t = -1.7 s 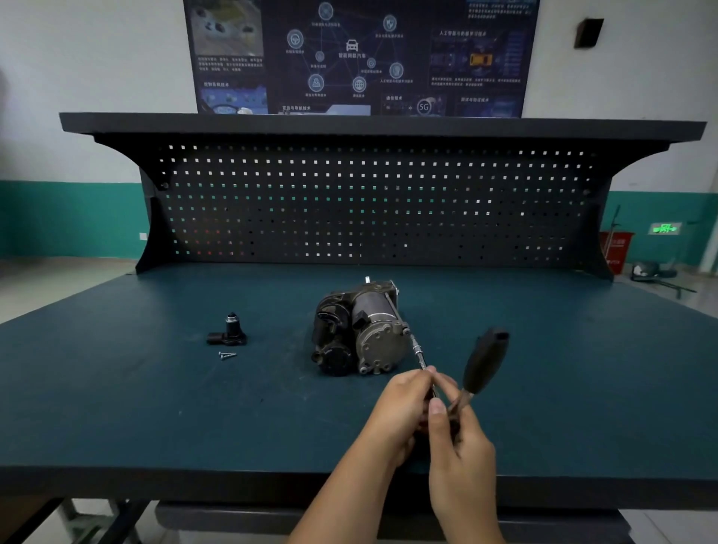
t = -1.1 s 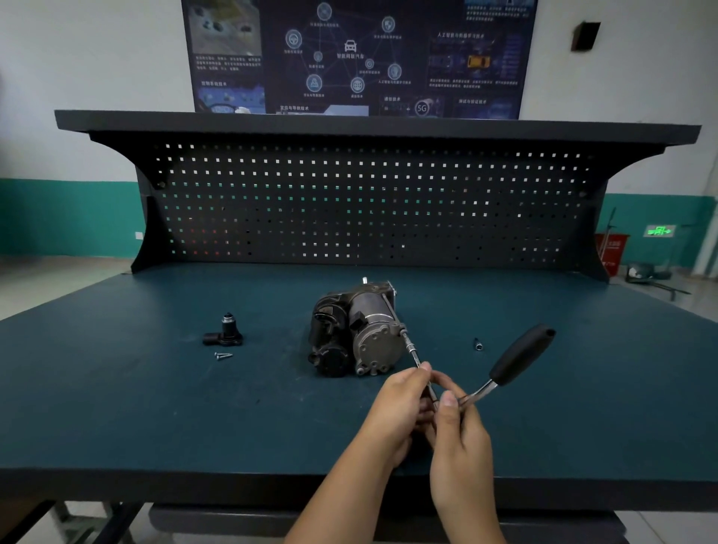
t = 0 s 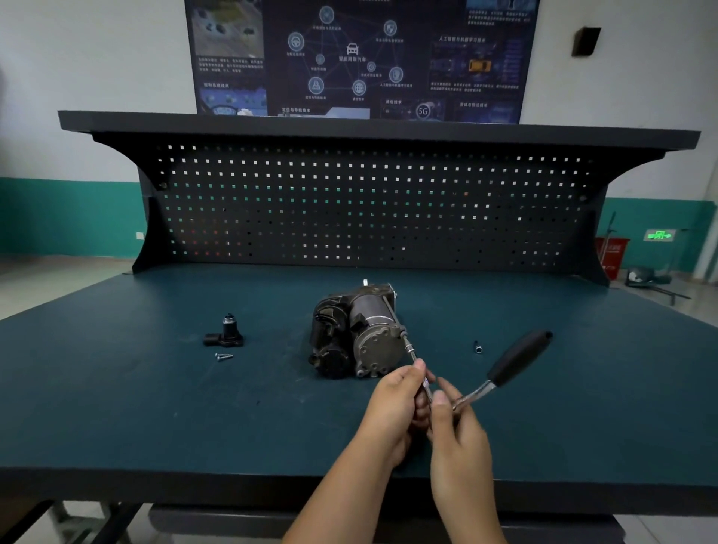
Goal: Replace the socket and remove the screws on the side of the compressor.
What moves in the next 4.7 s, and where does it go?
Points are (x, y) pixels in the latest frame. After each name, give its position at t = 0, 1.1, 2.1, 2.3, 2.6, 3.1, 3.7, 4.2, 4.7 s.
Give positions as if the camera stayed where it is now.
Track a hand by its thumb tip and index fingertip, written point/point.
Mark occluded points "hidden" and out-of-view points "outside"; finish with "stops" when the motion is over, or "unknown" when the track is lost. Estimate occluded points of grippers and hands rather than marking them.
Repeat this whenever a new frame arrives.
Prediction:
ratchet wrench with black handle: (482, 389) (469, 388) (462, 393) (400, 409) (472, 398) (481, 394) (403, 411) (402, 415) (455, 391)
left hand: (421, 360)/(431, 383) (421, 363)/(434, 385) (421, 364)/(431, 385) (424, 364)/(420, 385) (421, 364)/(432, 384) (421, 364)/(437, 382) (424, 365)/(427, 385) (424, 368)/(441, 376) (425, 366)/(445, 376)
right hand: (433, 391)/(423, 373) (424, 395)/(428, 376) (423, 401)/(427, 369) (400, 413)/(419, 367) (425, 400)/(427, 372) (428, 398)/(428, 370) (401, 417)/(426, 366) (403, 416)/(424, 365) (421, 400)/(425, 369)

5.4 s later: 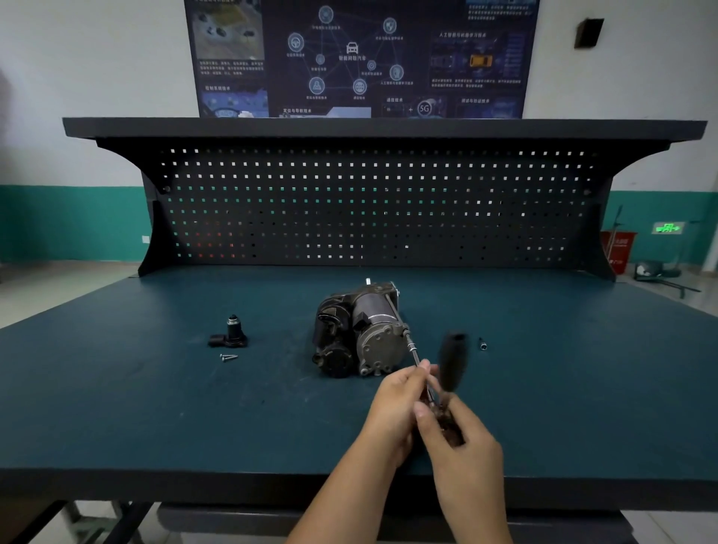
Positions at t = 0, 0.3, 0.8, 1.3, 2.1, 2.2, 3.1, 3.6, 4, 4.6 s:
ratchet wrench with black handle: (445, 395) (485, 394) (394, 416) (484, 400) (488, 403) (478, 404) (513, 409) (508, 407) (510, 399) (514, 394)
long steel bolt: (397, 314) (397, 314) (397, 314) (397, 314) (397, 314) (397, 314) (398, 312) (410, 336) (415, 361) (420, 423)
left hand: (430, 362)/(449, 376) (424, 363)/(454, 375) (435, 356)/(449, 374) (422, 359)/(452, 375) (418, 357)/(448, 377) (417, 358)/(446, 378) (413, 324)/(423, 333) (426, 361)/(439, 371) (425, 391)/(441, 403) (429, 423)/(449, 445)
right hand: (409, 410)/(421, 378) (435, 394)/(423, 385) (398, 428)/(412, 396) (423, 401)/(433, 366) (427, 403)/(448, 367) (415, 405)/(435, 365) (444, 404)/(450, 385) (442, 401)/(450, 382) (451, 395)/(448, 389) (461, 389)/(455, 395)

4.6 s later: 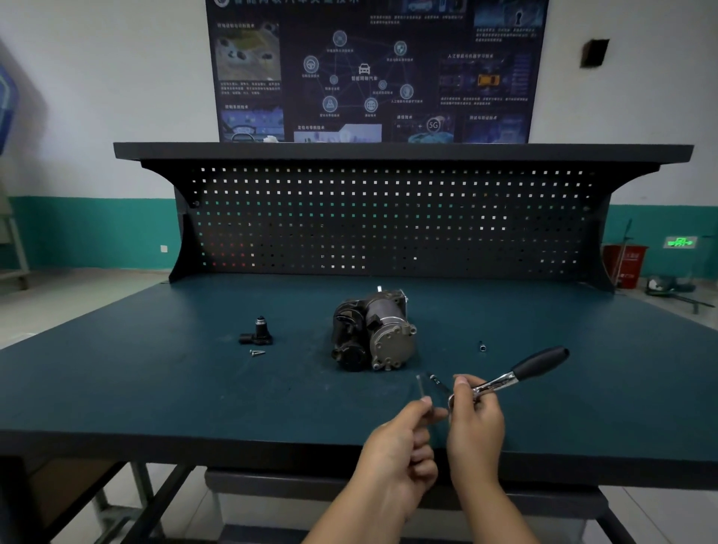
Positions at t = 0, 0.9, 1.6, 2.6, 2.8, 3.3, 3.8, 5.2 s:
ratchet wrench with black handle: (503, 381) (502, 379) (425, 376) (407, 394) (399, 391) (341, 410) (382, 384) (360, 383)
long steel bolt: (422, 389) (280, 350) (272, 350) stops
left hand: (431, 402)/(447, 418) (274, 364)/(266, 381) (335, 358)/(331, 369) (388, 373)/(372, 394) (387, 375)/(368, 399) (378, 375)/(368, 396) (370, 375)/(360, 393) unknown
right hand: (458, 377)/(453, 382) (458, 377)/(450, 384) (389, 398)/(395, 408) (372, 417)/(386, 417) (364, 414)/(378, 410) (350, 432)/(353, 421) (365, 384)/(365, 390) (349, 382)/(349, 372)

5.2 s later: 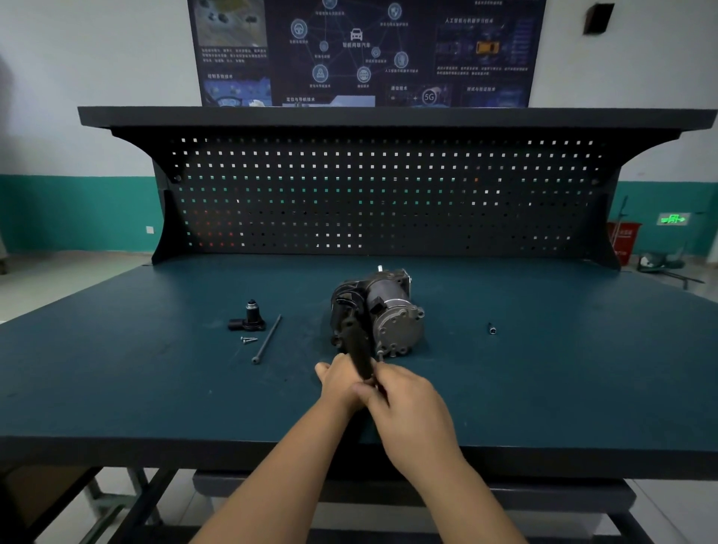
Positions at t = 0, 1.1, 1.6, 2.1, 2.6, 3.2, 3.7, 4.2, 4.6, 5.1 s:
ratchet wrench with black handle: (367, 376) (411, 379) (434, 402) (358, 386) (438, 394) (452, 410) (421, 377) (406, 383) (450, 407) (433, 389)
right hand: (355, 375)/(355, 363) (393, 368)/(392, 383) (426, 384)/(410, 407) (342, 382)/(359, 385) (431, 377)/(427, 392) (458, 386)/(456, 402) (401, 354)/(424, 310) (401, 351)/(392, 319) (470, 381)/(489, 372) (433, 352)/(462, 338)

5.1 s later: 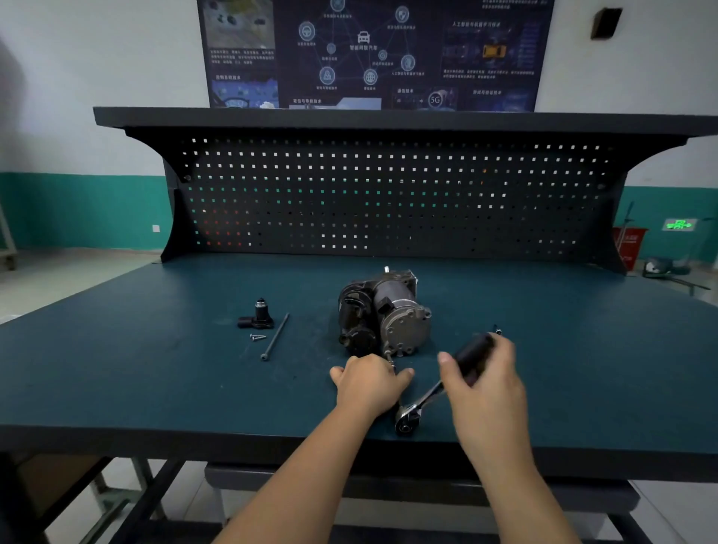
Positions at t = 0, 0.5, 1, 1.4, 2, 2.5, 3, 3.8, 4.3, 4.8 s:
ratchet wrench with black handle: (440, 387) (432, 388) (425, 379) (414, 370) (451, 402) (387, 373) (452, 416) (448, 417) (395, 368) (370, 375)
left hand: (408, 363)/(388, 391) (395, 365)/(385, 389) (404, 361)/(386, 394) (406, 381)/(401, 403) (405, 384)/(406, 395) (392, 387)/(400, 391) (400, 385)/(406, 395) (394, 387)/(403, 394) (383, 392)/(394, 397) (381, 388)/(389, 392)
right hand: (441, 351)/(470, 337) (437, 340)/(440, 369) (417, 348)/(424, 367) (403, 331)/(415, 349) (460, 384)/(444, 402) (377, 377)/(379, 370) (439, 398)/(427, 397) (447, 399)/(431, 401) (390, 363)/(384, 383) (364, 373)/(355, 374)

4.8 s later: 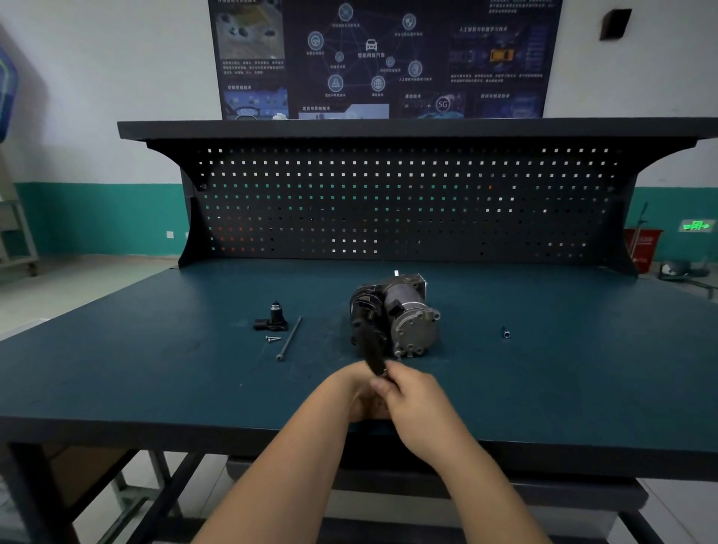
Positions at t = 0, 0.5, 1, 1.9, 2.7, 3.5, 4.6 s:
ratchet wrench with black handle: (381, 375) (462, 414) (404, 369) (447, 390) (451, 391) (441, 378) (462, 410)
left hand: (392, 388)/(400, 391) (406, 386)/(414, 395) (392, 397)/(408, 401) (402, 389)/(414, 393) (402, 385)/(412, 395) (406, 385)/(415, 394) (409, 378)/(417, 396)
right hand: (376, 371)/(368, 373) (464, 399)/(445, 396) (396, 367)/(394, 380) (445, 375)/(426, 386) (452, 377)/(431, 389) (441, 363)/(424, 384) (468, 391)/(449, 394)

